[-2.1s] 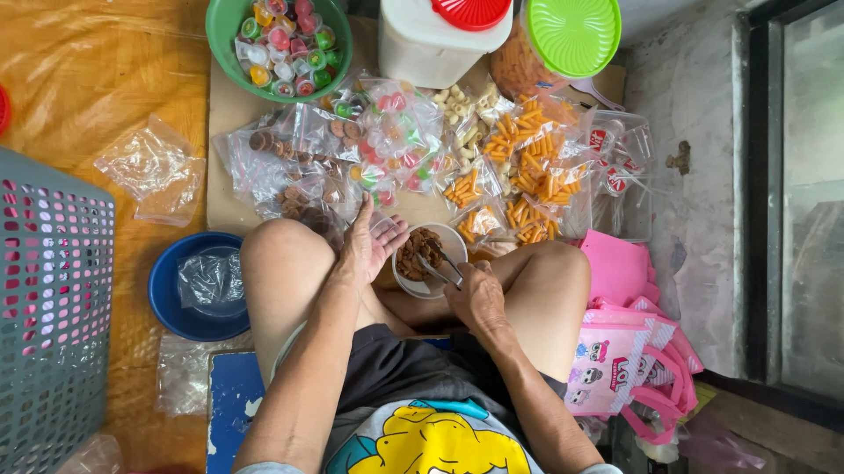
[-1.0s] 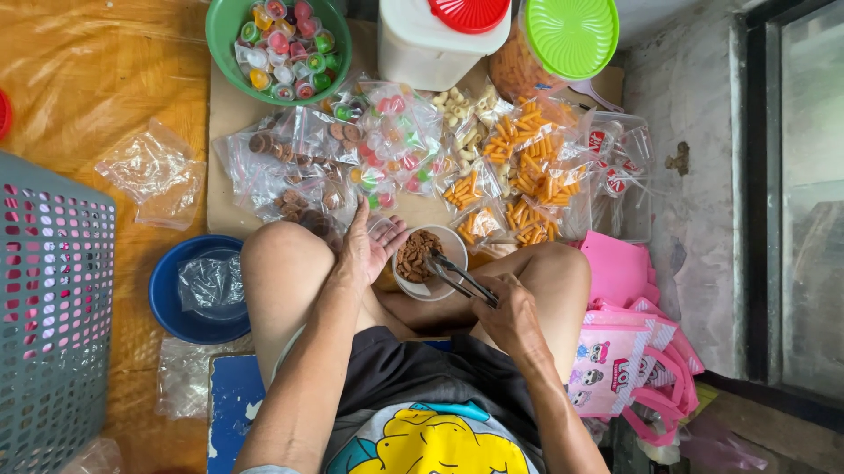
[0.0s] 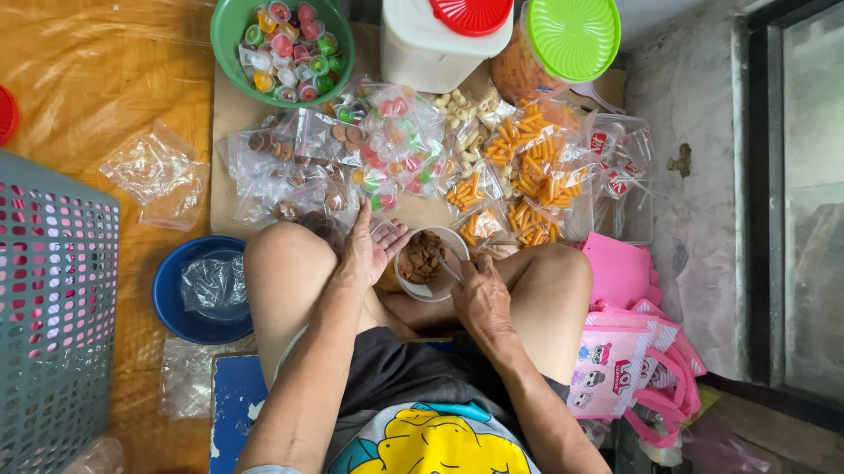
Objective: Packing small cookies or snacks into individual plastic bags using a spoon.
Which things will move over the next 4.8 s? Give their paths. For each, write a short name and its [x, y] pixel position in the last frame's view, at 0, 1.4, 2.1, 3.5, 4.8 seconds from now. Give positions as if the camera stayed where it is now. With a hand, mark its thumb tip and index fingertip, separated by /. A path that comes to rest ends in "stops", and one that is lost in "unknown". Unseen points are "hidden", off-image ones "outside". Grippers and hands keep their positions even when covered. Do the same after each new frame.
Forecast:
metal tongs: [451, 266] [433, 268] [440, 265] [458, 273] [451, 272]
right hand: [458, 284]/[460, 268] [452, 301]/[444, 276] [451, 287]/[451, 269] [466, 295]/[463, 272] [455, 289]/[468, 286]

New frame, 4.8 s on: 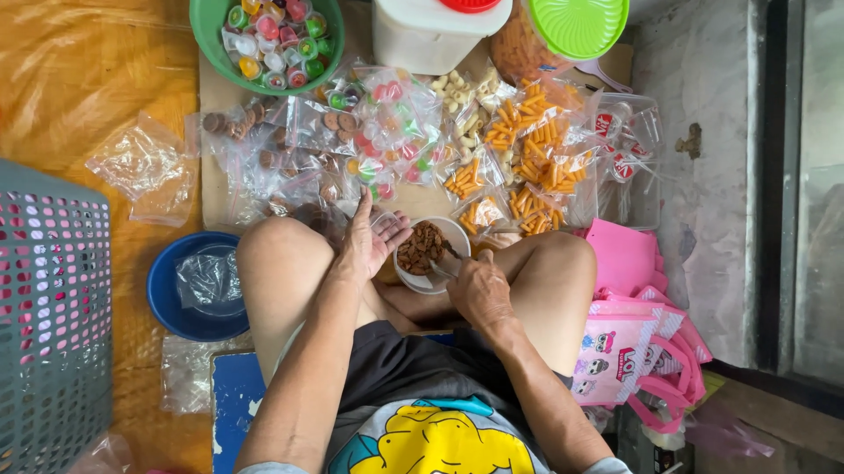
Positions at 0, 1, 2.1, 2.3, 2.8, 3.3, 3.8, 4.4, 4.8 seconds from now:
metal tongs: [451, 263] [455, 262] [458, 270] [430, 259] [445, 258] [442, 268] [436, 267] [430, 258] [471, 280]
left hand: [362, 187]/[382, 209] [362, 187]/[382, 209] [357, 187]/[380, 211] [355, 187]/[378, 212] [358, 186]/[380, 211] [359, 186]/[381, 210] [359, 185]/[380, 211] [356, 187]/[380, 211] [393, 215]/[393, 192]
right hand: [455, 280]/[468, 277] [452, 277]/[455, 253] [474, 300]/[466, 276] [445, 293]/[441, 264] [448, 275]/[449, 252] [449, 286]/[446, 265] [441, 282]/[438, 266] [449, 288]/[441, 263] [492, 312]/[497, 281]

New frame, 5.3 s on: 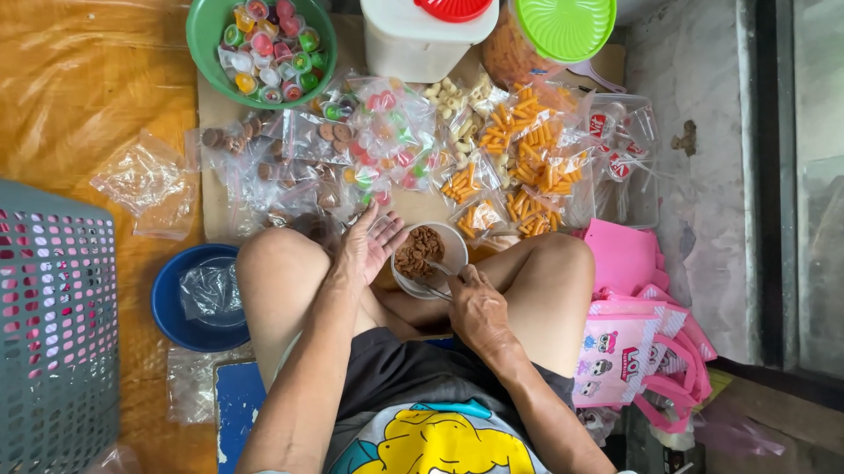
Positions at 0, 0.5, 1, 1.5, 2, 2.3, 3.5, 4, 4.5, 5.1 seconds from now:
metal tongs: [442, 282] [439, 274] [429, 260] [456, 269] [447, 265] [453, 266] [432, 277] [437, 277] [436, 280] [461, 280]
right hand: [453, 299]/[449, 286] [446, 290]/[450, 270] [433, 278]/[437, 263] [462, 288]/[465, 268] [460, 291]/[460, 274] [474, 285]/[470, 279] [438, 295]/[442, 280] [446, 300]/[445, 284] [448, 299]/[447, 285] [477, 306]/[473, 283]

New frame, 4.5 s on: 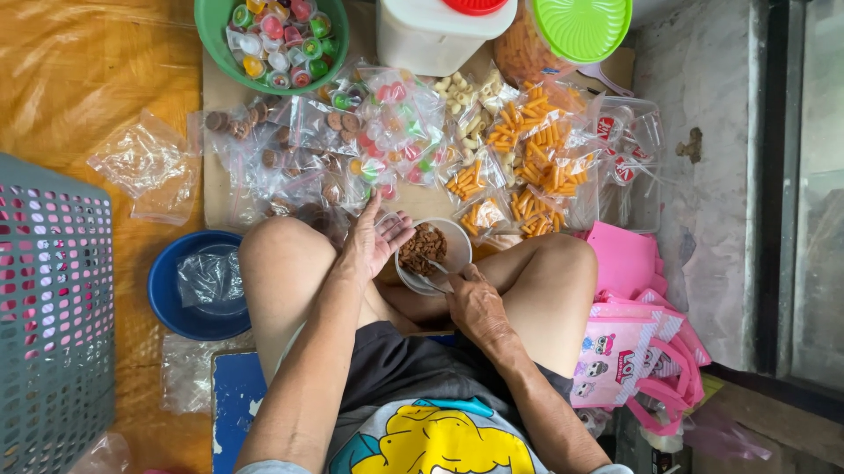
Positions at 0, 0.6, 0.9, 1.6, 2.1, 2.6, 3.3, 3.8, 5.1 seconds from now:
metal tongs: [438, 276] [466, 277] [439, 264] [453, 273] [447, 269] [443, 270] [461, 272] [466, 266] [441, 279]
small clear zip bag: [388, 232] [387, 231] [386, 233] [388, 232] [388, 234] [388, 233] [388, 230] [398, 236] [396, 247]
left hand: [373, 189]/[384, 210] [370, 187]/[383, 211] [369, 190]/[380, 209] [370, 187]/[384, 210] [371, 188]/[385, 210] [371, 189]/[384, 211] [368, 186]/[382, 210] [377, 191]/[389, 217] [376, 218]/[394, 218]
right hand: [449, 297]/[449, 282] [482, 304]/[478, 281] [455, 294]/[450, 264] [468, 294]/[473, 280] [457, 284]/[462, 275] [458, 288]/[458, 283] [472, 286]/[472, 271] [497, 302]/[491, 276] [449, 298]/[462, 269]

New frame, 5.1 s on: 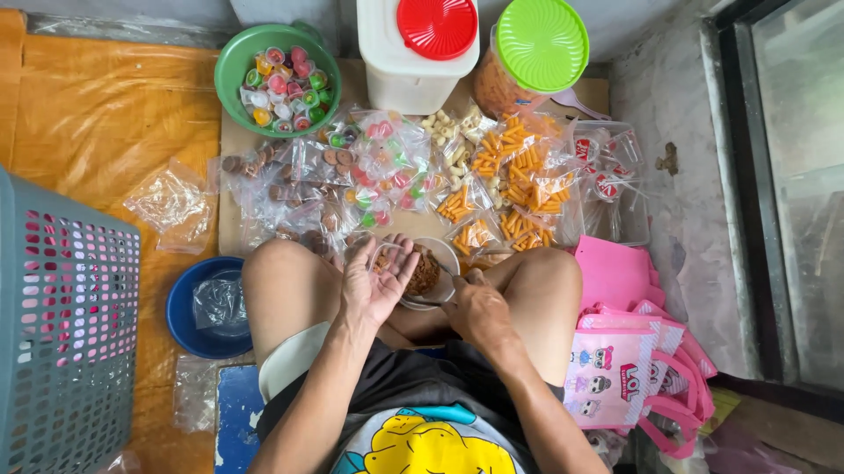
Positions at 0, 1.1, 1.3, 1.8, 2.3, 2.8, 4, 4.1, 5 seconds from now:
metal tongs: [437, 292] hidden hidden hidden hidden hidden hidden hidden [456, 289]
small clear zip bag: [389, 262] [451, 300] [454, 304] [466, 312] [472, 311] [454, 317] [439, 318] [440, 321] [442, 331]
left hand: [368, 236]/[386, 236] [459, 304]/[463, 285] [453, 293]/[453, 282] [475, 308]/[453, 278] [467, 307]/[447, 272] [452, 311]/[432, 282] [443, 321]/[421, 287] [448, 326]/[429, 292] [430, 332]/[418, 314]
right hand: [445, 310]/[456, 282] [478, 304]/[470, 298] [494, 294]/[503, 287] [495, 298]/[504, 299] [501, 299]/[513, 292] [468, 311]/[480, 299] [461, 319]/[472, 307] [458, 323]/[471, 311] [448, 340]/[452, 326]

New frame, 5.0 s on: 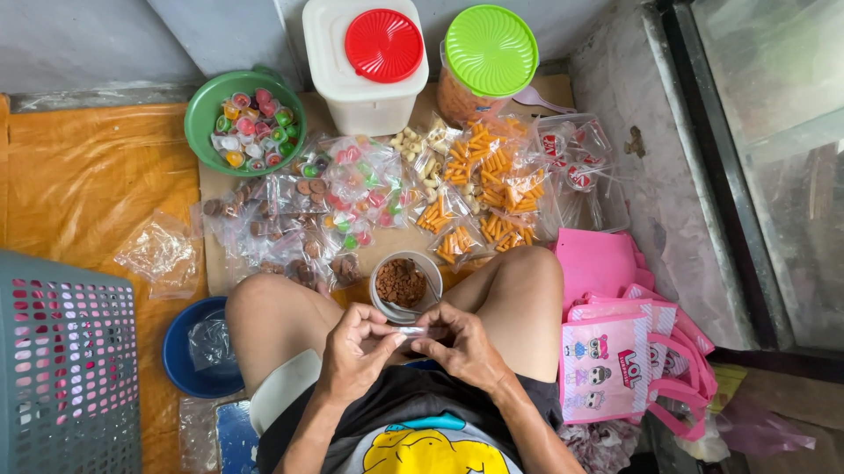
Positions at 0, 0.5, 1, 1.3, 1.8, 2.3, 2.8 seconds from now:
metal tongs: [419, 296] [432, 300] [479, 277] [652, 304] [605, 317] stops
small clear zip bag: [410, 340] [380, 326] [384, 307] [412, 305] [448, 319] [419, 336] [402, 327]
left hand: [399, 342]/[384, 326] [367, 328]/[359, 317] [368, 317]/[362, 301] [392, 311]/[381, 295] [433, 315]/[423, 293] [417, 334]/[403, 303] [396, 321]/[384, 309]
right hand: [417, 348]/[419, 333] [437, 299]/[443, 290] [508, 303]/[505, 295] [640, 337]/[644, 340] [572, 312]/[585, 295] [431, 324]/[435, 326] [413, 313]/[413, 315]

